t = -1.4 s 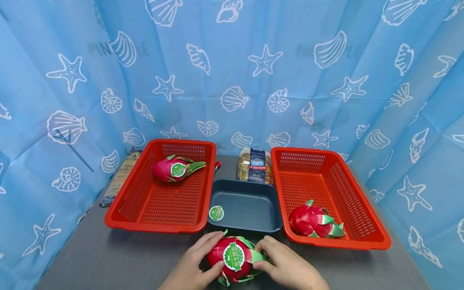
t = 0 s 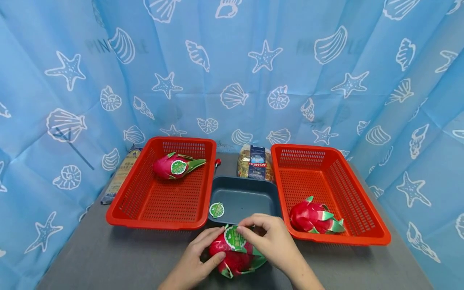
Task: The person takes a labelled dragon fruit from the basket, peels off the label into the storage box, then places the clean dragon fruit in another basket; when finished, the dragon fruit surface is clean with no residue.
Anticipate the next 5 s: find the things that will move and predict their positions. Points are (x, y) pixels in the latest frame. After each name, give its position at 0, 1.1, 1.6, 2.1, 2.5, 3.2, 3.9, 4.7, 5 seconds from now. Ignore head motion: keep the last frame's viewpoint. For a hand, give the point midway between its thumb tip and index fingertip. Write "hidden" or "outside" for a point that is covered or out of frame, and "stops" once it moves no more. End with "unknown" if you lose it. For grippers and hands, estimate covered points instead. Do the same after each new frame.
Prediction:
round green label: (235, 237) (220, 183) (222, 194) stops
right hand: (241, 229) (230, 182) (232, 195) (231, 190) (232, 177) (270, 177) (337, 188) (380, 212) (377, 215)

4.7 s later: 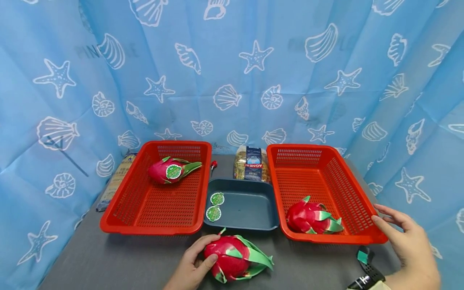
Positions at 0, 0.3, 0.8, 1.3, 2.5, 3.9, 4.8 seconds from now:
red dragon fruit: (229, 258) (228, 254) (252, 215) (297, 171) (306, 181) (297, 189) (297, 189)
left hand: (225, 245) (220, 240) (240, 202) (288, 159) (310, 170) (280, 172) (151, 171)

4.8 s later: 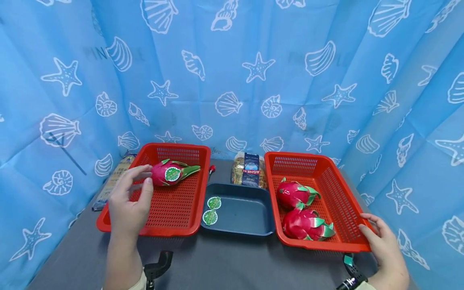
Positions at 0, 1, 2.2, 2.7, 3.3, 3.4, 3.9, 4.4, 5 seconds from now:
round green label: (172, 174) (172, 174) (172, 174) (172, 174) (174, 171) (174, 171) (172, 179) (171, 181) (160, 165)
left hand: (156, 172) (116, 194) stops
right hand: (365, 219) (351, 201) (210, 165) (191, 169) (190, 170) (190, 170) (191, 173) (190, 178) (181, 171)

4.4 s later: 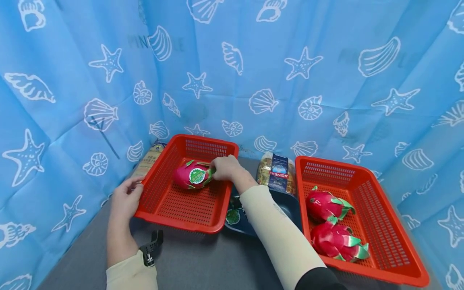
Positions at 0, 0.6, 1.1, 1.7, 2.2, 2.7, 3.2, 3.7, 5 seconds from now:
pink dragon fruit: (192, 176) (191, 170) (197, 157) (238, 185) (254, 253) (245, 266) (246, 263) (247, 262) (252, 263)
round green label: (196, 176) (188, 159) (203, 142) (254, 171) (271, 241) (253, 253) (258, 248) stops
left hand: (146, 180) (146, 181) (146, 181) (147, 181) (146, 181) (147, 181) (146, 182) (158, 176) (254, 258)
right hand: (216, 175) (209, 167) (225, 157) (274, 193) (289, 257) (274, 271) (273, 270) (275, 268) (275, 265)

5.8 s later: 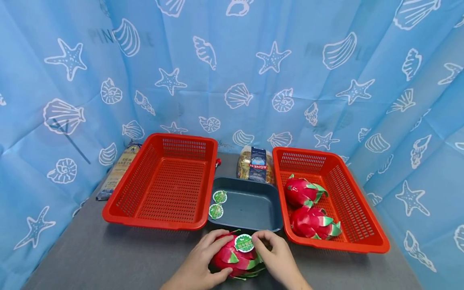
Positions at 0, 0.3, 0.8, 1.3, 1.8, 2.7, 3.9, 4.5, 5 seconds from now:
pink dragon fruit: (235, 255) (235, 257) (232, 260) (232, 262) (232, 263) (233, 264) (234, 263) (238, 266) (265, 217)
round green label: (244, 243) (246, 243) (241, 211) (237, 210) (234, 219) stops
left hand: (240, 255) (240, 256) (237, 261) (234, 265) (236, 267) (239, 265) (239, 262) (237, 262) (262, 218)
right hand: (256, 238) (257, 235) (253, 209) (247, 205) (245, 217) (265, 201) (399, 207) (378, 221) (378, 222)

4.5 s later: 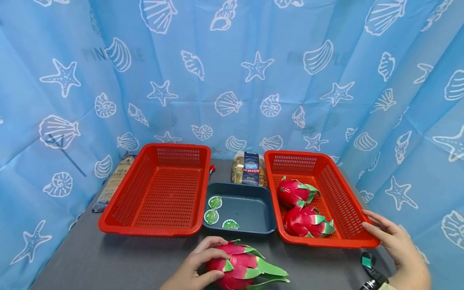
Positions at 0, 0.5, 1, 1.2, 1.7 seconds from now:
pink dragon fruit: (233, 267) (254, 215) (300, 161) (303, 156) (297, 169)
left hand: (232, 263) (252, 217) (306, 156) (308, 148) (305, 159)

